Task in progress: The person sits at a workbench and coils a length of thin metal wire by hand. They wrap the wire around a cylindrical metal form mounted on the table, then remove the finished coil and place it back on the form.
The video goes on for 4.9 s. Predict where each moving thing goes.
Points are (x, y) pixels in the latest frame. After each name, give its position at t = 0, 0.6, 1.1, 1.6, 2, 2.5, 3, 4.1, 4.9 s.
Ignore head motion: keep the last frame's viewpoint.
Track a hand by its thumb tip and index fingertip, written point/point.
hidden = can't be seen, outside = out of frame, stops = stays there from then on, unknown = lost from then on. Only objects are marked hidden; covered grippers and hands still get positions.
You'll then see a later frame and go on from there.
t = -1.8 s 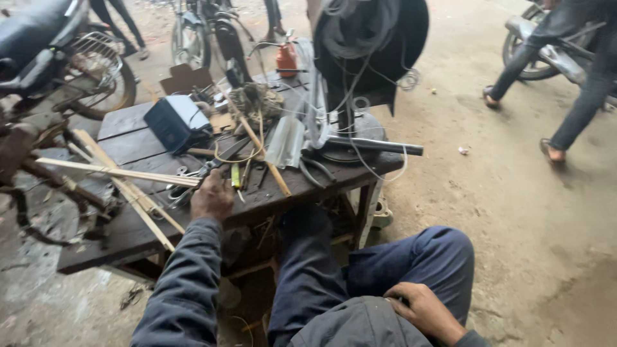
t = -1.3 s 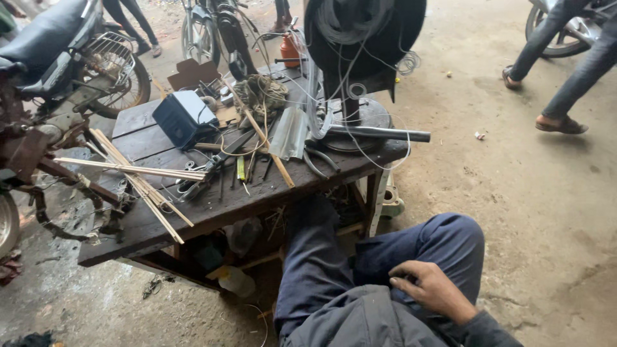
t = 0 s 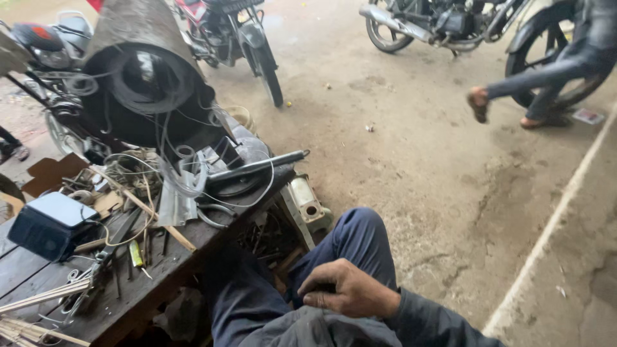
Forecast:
folded translucent plastic packet: (174, 200) (174, 200) (174, 200) (174, 200) (174, 200) (174, 200) (172, 193) (242, 279) (303, 292)
left hand: (297, 232)/(293, 224) (263, 299)/(264, 289) outside (235, 318)/(239, 308) (183, 307)/(186, 300) (175, 229)/(162, 219) (181, 212)/(165, 199) (250, 308)/(251, 287) (260, 314)/(261, 301)
right hand: (305, 304)/(304, 296) (303, 309)/(299, 300) (248, 187)/(238, 179) (168, 84)/(171, 83) (196, 63)/(205, 66) (176, 121)/(177, 117) (350, 246)/(351, 237) (301, 286)/(292, 241) (332, 285)/(324, 274)

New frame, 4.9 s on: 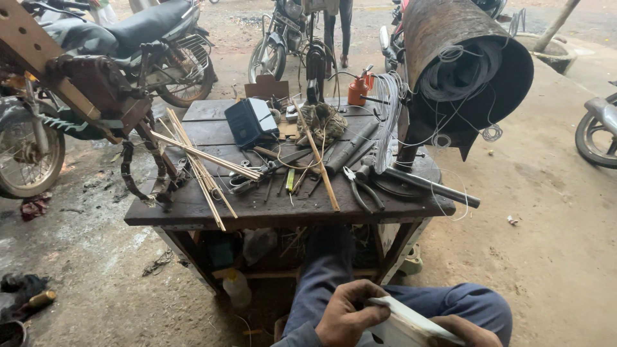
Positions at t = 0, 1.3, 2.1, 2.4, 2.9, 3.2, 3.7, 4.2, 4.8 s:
folded translucent plastic packet: (410, 323) (404, 318) (414, 319) (426, 308) (471, 285) (462, 288) (467, 288) (564, 188) (530, 103)
bundle of grey wire coils: (461, 69) (461, 69) (461, 69) (461, 69) (461, 69) (461, 69) (461, 69) (497, 70) (495, 70)
left hand: (385, 312)/(388, 302) (379, 306)/(380, 296) (365, 290)/(375, 287) (380, 276)/(392, 270) (408, 153)/(393, 96) (444, 123)/(427, 50) (425, 96)/(446, 37) (478, 52)/(515, 25) (520, 53)/(540, 17)
right hand: (433, 341)/(429, 323) (436, 337)/(434, 327) (451, 341)/(445, 328) (465, 332)/(461, 319) (513, 314)/(512, 303) (507, 318)/(507, 305) (516, 332)/(518, 319) outside (572, 132)/(570, 118)

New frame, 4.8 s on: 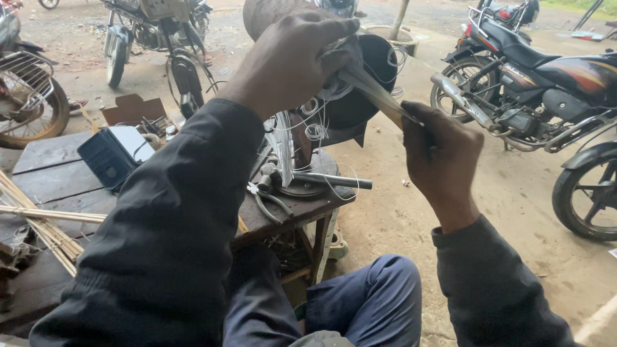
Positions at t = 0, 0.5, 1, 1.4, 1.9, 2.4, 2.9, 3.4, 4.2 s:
folded translucent plastic packet: (376, 94) (358, 79) (351, 93) (356, 74) (356, 74) (355, 72) hidden hidden hidden
bundle of grey wire coils: (339, 69) (340, 66) (340, 62) (340, 62) (339, 63) (341, 61) (344, 55) (342, 53) (338, 61)
left hand: (352, 53)/(357, 18) (344, 57)/(350, 29) (339, 59)/(349, 27) (342, 61)/(350, 24) (344, 60)/(353, 23) (343, 60)/(352, 24) (342, 57)/(352, 24) (336, 62)/(351, 24) (327, 71)/(350, 24)
right hand: (408, 117)/(405, 105) (374, 90)/(370, 76) (360, 113)/(345, 95) (360, 83)/(361, 76) (367, 79)/(371, 77) (373, 81)/(374, 76) (356, 95)/(350, 87) (348, 82)/(348, 85) (364, 97)/(358, 83)

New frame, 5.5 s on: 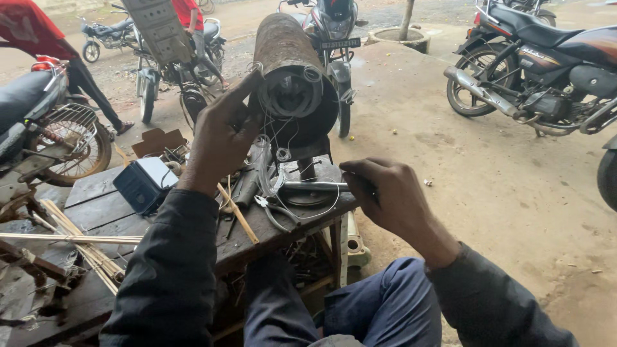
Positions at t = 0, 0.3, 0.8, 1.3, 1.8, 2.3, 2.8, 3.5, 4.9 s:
large coil of white wire: (267, 170) (267, 170) (267, 170) (267, 170) (267, 170) (267, 170) (267, 170) (225, 150) (111, 236)
left hand: (257, 120)/(253, 73) (270, 153)/(245, 120) (290, 186)/(285, 172) (267, 148)/(245, 129) (275, 102)/(253, 93) (242, 100)/(235, 89) (230, 185)/(238, 187) (259, 171)/(267, 171) (224, 272)/(226, 264)
right hand: (347, 175)/(341, 164) (324, 160)/(314, 143) (316, 131)/(318, 135) (317, 136)/(314, 135) (316, 139)/(314, 139) (311, 142)/(300, 126) (330, 174)/(329, 165) (296, 237)/(293, 218) (292, 232)/(284, 221)

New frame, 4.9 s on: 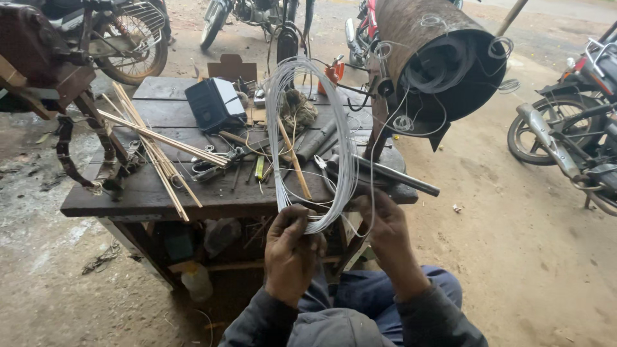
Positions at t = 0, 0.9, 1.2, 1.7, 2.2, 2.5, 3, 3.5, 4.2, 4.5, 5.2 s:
large coil of white wire: (310, 145) (330, 274) (376, 290) (411, 283) (459, 291) (482, 287) (495, 292) (575, 315) (500, 280) (501, 287) (515, 278)
left hand: (297, 217)/(303, 210) (373, 338)/(381, 322) (354, 327)/(353, 312) (320, 285)/(324, 274) (329, 272)/(348, 283) (341, 271)/(346, 255) (341, 260)/(351, 262) (371, 278)/(376, 273) (370, 262)/(381, 263) (378, 281)/(387, 268) (394, 305)/(408, 296)
right hand: (368, 206)/(361, 192) (431, 290)/(408, 270) (471, 322)/(438, 304) (460, 311)/(444, 299) (477, 292)/(486, 271) (509, 292)/(517, 288) (487, 285)/(490, 271) (416, 282)/(412, 253) (544, 258)/(540, 239) (569, 277)/(560, 249) (598, 259)/(584, 238)

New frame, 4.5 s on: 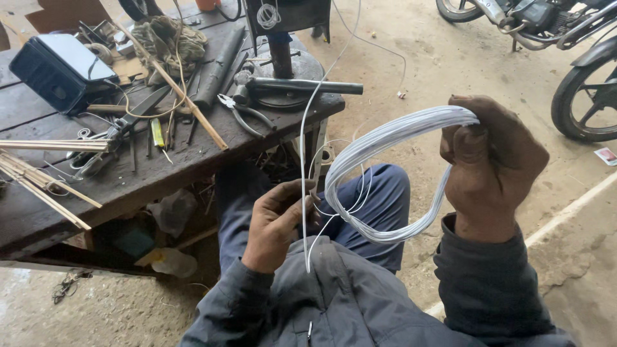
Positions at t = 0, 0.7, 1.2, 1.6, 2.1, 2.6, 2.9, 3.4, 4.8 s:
large coil of white wire: (397, 173) (416, 155) (415, 148) (405, 134) (351, 156) (376, 125) (351, 143) (321, 164) (307, 81)
left hand: (309, 204)/(316, 187) (326, 223)/(333, 210) (326, 223)/(327, 212) (283, 232)/(280, 218) (314, 215)/(310, 199) (246, 232)/(250, 225) (236, 211)/(239, 201) (231, 133)/(234, 102) (151, 116)/(159, 102)
right hand: (469, 133)/(460, 104) (500, 100)/(486, 80) (484, 74)/(460, 62) (494, 61)/(476, 50) (402, 92)/(402, 75) (447, 48)/(434, 32) (399, 73)/(390, 55) (363, 113)/(355, 92) (355, 10)/outside

